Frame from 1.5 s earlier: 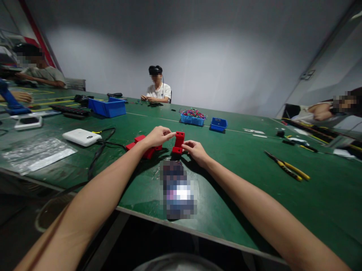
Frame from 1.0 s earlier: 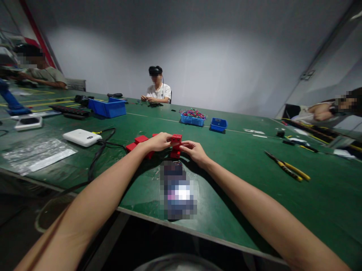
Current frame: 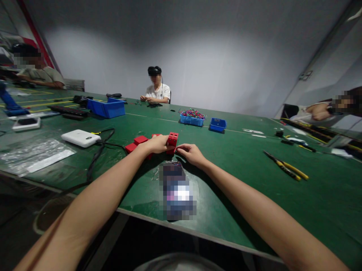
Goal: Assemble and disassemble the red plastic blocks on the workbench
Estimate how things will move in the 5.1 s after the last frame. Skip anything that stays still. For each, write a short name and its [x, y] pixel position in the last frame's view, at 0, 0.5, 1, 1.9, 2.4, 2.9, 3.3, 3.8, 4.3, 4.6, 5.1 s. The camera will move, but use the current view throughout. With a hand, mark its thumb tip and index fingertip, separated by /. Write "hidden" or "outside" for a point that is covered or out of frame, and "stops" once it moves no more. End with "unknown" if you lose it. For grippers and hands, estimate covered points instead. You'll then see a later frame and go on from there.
red U-shaped plastic block: [172, 143] [181, 144] [181, 140] [178, 149] stops
left hand: [173, 148]/[172, 145] [178, 145]/[178, 144] [175, 139]/[176, 137] [179, 144]/[178, 144] [176, 145]/[175, 141] stops
right hand: [177, 150]/[174, 151] [179, 151]/[177, 145] [177, 150]/[177, 141] [179, 145]/[176, 144] [178, 146]/[173, 143] [178, 147]/[175, 148] stops

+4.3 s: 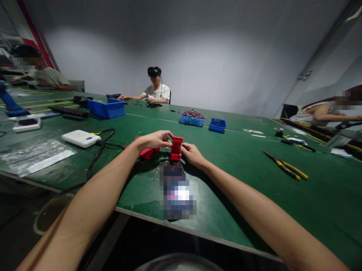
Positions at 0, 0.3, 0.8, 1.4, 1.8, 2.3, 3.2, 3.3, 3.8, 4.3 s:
red U-shaped plastic block: [176, 149] [176, 149] [176, 149] [176, 149] [176, 150] [175, 150] [176, 149] [175, 149] [172, 142] [172, 142]
left hand: [175, 147]/[174, 141] [174, 147]/[174, 141] [174, 147]/[174, 141] [173, 147]/[174, 141] [173, 147]/[174, 142] [173, 148]/[174, 141] [173, 147]/[174, 141] [174, 147]/[174, 141] [174, 138]/[172, 137] [175, 136]/[169, 136]
right hand: [177, 146]/[175, 150] [177, 147]/[175, 151] [177, 147]/[174, 149] [176, 147]/[173, 149] [177, 147]/[173, 148] [176, 147]/[173, 148] [177, 147]/[174, 149] [177, 147]/[173, 149] [176, 146]/[173, 151] [175, 149]/[173, 143]

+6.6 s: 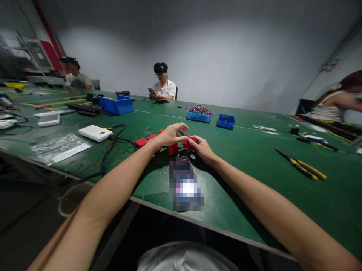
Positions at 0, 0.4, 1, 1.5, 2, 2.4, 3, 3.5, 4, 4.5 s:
red U-shaped plastic block: [173, 148] [173, 147] [174, 142] [174, 138] [176, 137] [181, 145] [181, 147] [174, 141] [172, 137] [173, 138]
left hand: [189, 139]/[188, 132] [177, 139]/[172, 140] [175, 137]/[173, 135] [175, 132]/[175, 129] [179, 133]/[175, 129] [179, 136]/[177, 132] [181, 141]/[177, 140] [176, 134]/[174, 133] [172, 134]/[170, 128] [172, 135]/[173, 129]
right hand: [187, 139]/[186, 140] [185, 144]/[184, 141] [187, 141]/[187, 139] [185, 144]/[186, 143] [192, 135]/[188, 138] [187, 144]/[188, 136] [187, 143]/[191, 133] [189, 143]/[190, 136] [187, 143]/[189, 139] [185, 145]/[187, 138]

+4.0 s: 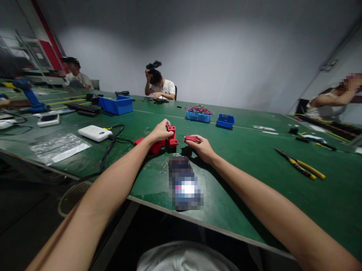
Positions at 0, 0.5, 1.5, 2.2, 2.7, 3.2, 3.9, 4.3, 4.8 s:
red U-shaped plastic block: [171, 137] [172, 138] [174, 137] [174, 138] [176, 138] [179, 139] stops
left hand: [171, 134]/[170, 128] [172, 135]/[172, 129] [173, 134]/[174, 132] [174, 134]/[175, 132] [175, 135]/[176, 132] [178, 137]/[182, 133] stops
right hand: [186, 143]/[188, 139] [185, 145]/[187, 137] [185, 144]/[185, 137] [186, 144]/[189, 138] [193, 133]/[189, 139] [186, 141]/[189, 134] [191, 134]/[193, 143] [190, 136]/[190, 140] [187, 141]/[189, 129]

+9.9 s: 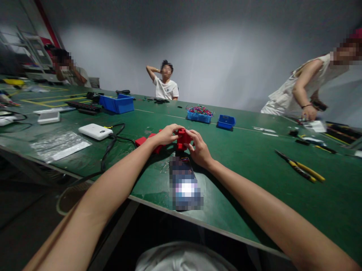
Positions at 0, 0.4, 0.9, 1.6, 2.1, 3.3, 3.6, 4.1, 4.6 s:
left hand: [180, 136]/[185, 130] [180, 136]/[186, 130] [181, 136]/[186, 130] [180, 136]/[186, 131] [180, 136]/[186, 130] [178, 136]/[185, 132] [185, 134]/[187, 133] [189, 137]/[187, 133] [189, 138]/[187, 133]
right hand: [188, 144]/[185, 131] [188, 143]/[184, 131] [188, 144]/[179, 133] [186, 143]/[185, 129] [186, 142]/[186, 129] [184, 145]/[183, 131] [187, 140]/[189, 128] [184, 141]/[180, 134] [184, 142]/[179, 135]

